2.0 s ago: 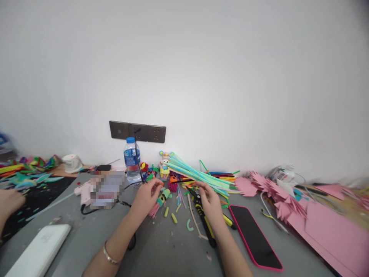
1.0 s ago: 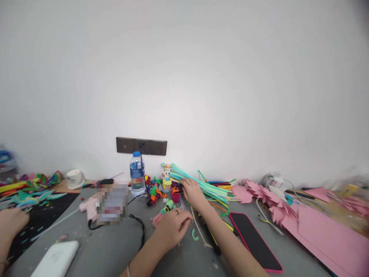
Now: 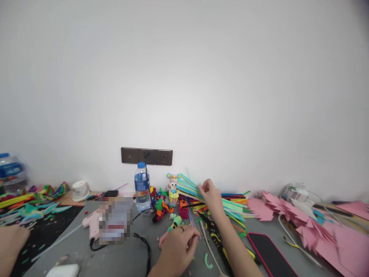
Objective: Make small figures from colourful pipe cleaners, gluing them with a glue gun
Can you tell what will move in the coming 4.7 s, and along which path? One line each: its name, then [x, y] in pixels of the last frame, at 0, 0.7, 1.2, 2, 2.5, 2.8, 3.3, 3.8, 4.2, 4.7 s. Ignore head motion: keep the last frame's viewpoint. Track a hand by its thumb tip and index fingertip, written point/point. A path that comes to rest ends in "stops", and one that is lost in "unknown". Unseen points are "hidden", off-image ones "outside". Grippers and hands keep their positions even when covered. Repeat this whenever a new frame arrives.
long pale yellow pipe cleaner: hidden hidden hidden [197, 201] [197, 214] [197, 214] [199, 210] [196, 201] [168, 180] [191, 188]
left hand: [192, 239]/[200, 240] [189, 240]/[198, 239] [191, 239]/[198, 237] [190, 229]/[195, 227] [189, 217]/[194, 212] [188, 216]/[197, 215] [190, 221]/[199, 218] [166, 204]/[172, 205] [151, 197]/[150, 207] [177, 207]/[178, 222]
right hand: [199, 186]/[200, 188] [197, 191]/[193, 191] [197, 191]/[194, 193] [198, 199]/[198, 200] [201, 209]/[198, 211] [201, 211]/[198, 214] [202, 204]/[196, 204] [207, 201]/[201, 202] [203, 195]/[203, 202] [186, 199]/[181, 204]

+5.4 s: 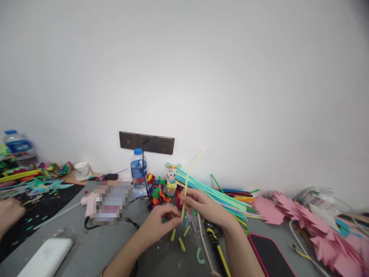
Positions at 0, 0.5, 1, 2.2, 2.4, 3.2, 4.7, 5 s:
long pale yellow pipe cleaner: [187, 177] [238, 188] [236, 192] [194, 232] [195, 224] [220, 227] [283, 213] [239, 198]
short folded yellow pipe cleaner piece: [182, 244] [182, 244] [185, 243] [182, 243] [182, 243] [182, 243] [184, 215] [179, 207]
left hand: [183, 220]/[183, 224] [183, 245]/[185, 248] [186, 238]/[185, 241] [144, 189]/[147, 215] [147, 191]/[148, 217] [160, 200]/[155, 223] [178, 217]/[181, 219] [179, 207]/[176, 210]
right hand: [180, 196]/[185, 206] [197, 199]/[205, 201] [192, 192]/[195, 198] [166, 200]/[166, 200] [164, 197]/[165, 201] [182, 192]/[182, 202] [224, 174]/[216, 173] [198, 189]/[198, 193]

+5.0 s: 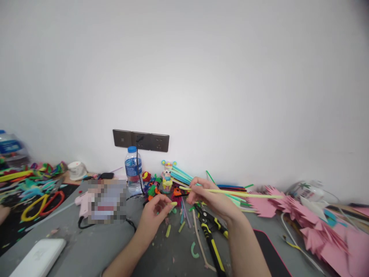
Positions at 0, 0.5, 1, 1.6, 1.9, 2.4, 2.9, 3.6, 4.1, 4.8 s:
long pale yellow pipe cleaner: [231, 193] [209, 191] [212, 191] [199, 193] [192, 191] [185, 190] [185, 190] [205, 184] [198, 189] [179, 190]
short folded yellow pipe cleaner piece: [174, 204] [168, 199] [173, 205] [176, 207] [177, 209] [178, 214] [179, 218] [186, 244] stops
left hand: [173, 204]/[171, 206] [170, 201]/[165, 198] [172, 205]/[170, 204] [174, 207]/[171, 209] [175, 208]/[172, 211] [176, 212]/[173, 213] [178, 214]/[174, 214] [177, 210]/[178, 211] [171, 200]/[169, 210] [180, 235]/[177, 239]
right hand: [191, 185]/[192, 189] [174, 193]/[176, 198] [176, 200]/[180, 204] [179, 207]/[180, 205] [180, 206]/[180, 206] [181, 211]/[179, 213] [183, 214]/[182, 215] [181, 206]/[182, 206] [170, 206]/[175, 206] [175, 231]/[175, 226]

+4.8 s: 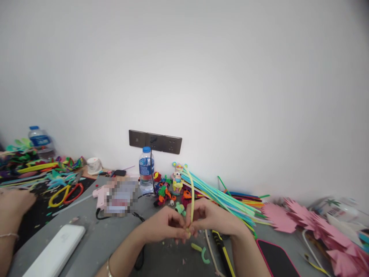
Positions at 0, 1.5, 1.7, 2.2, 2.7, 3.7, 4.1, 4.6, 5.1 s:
long pale yellow pipe cleaner: [193, 192] [231, 191] [230, 191] [224, 191] [225, 191] [226, 191] [228, 191] stops
left hand: [193, 237]/[189, 240] [115, 187]/[118, 183] [115, 188]/[119, 184] [117, 193]/[121, 186] [117, 191]/[121, 185] [121, 192]/[125, 186] [121, 189]/[125, 182] [120, 191]/[123, 183] [118, 192]/[120, 192]
right hand: [189, 231]/[188, 227] [212, 205]/[216, 208] [213, 206]/[216, 208] [206, 205]/[210, 209] [207, 206]/[211, 209] [208, 206]/[212, 208] stops

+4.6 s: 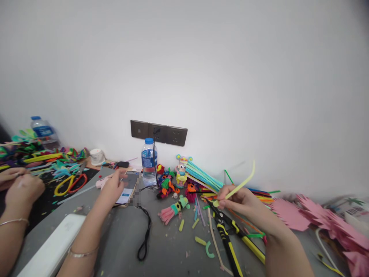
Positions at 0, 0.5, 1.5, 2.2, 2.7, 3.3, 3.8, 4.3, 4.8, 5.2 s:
long pale yellow pipe cleaner: [239, 187] [239, 187] [238, 188] [239, 188] [237, 188] [235, 187] [235, 187] [238, 188] [238, 188] [215, 182]
left hand: [122, 182]/[125, 174] [120, 184]/[122, 184] [120, 185]/[125, 174] [122, 188]/[128, 176] [121, 187]/[128, 177] [123, 185]/[127, 174] [124, 186]/[128, 174] [122, 185]/[127, 175] [123, 184]/[126, 172] [146, 177]/[147, 176]
right hand: [218, 200]/[221, 203] [217, 202]/[221, 205] [217, 203]/[222, 206] [217, 204]/[221, 206] [216, 204]/[220, 206] [215, 204]/[217, 206] [216, 203]/[219, 206] [219, 203]/[222, 206] [219, 203]/[222, 206] [194, 198]/[197, 197]

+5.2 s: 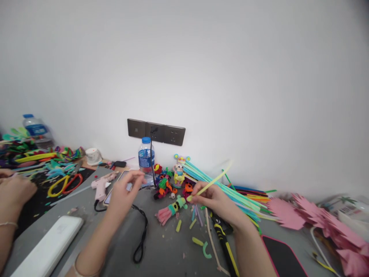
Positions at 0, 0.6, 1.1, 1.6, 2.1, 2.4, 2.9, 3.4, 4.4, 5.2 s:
long pale yellow pipe cleaner: [212, 182] [200, 185] [197, 186] [196, 187] [195, 186] [196, 186] [212, 200] [210, 194] [196, 189] [195, 185]
left hand: [143, 178]/[144, 176] [171, 202]/[170, 202] [170, 200]/[170, 204] [169, 201]/[168, 206] [168, 201]/[168, 207] [172, 199]/[168, 204] [168, 191]/[168, 196] [166, 189]/[163, 190] [182, 222]/[165, 213] [181, 213]/[179, 218]
right hand: [191, 198]/[194, 198] [174, 199]/[176, 198] [174, 199]/[175, 199] [174, 200]/[176, 194] [175, 197]/[177, 197] [175, 196]/[179, 196] [170, 196]/[172, 199] [168, 199]/[166, 201] [184, 218]/[185, 215] [178, 209]/[181, 207]

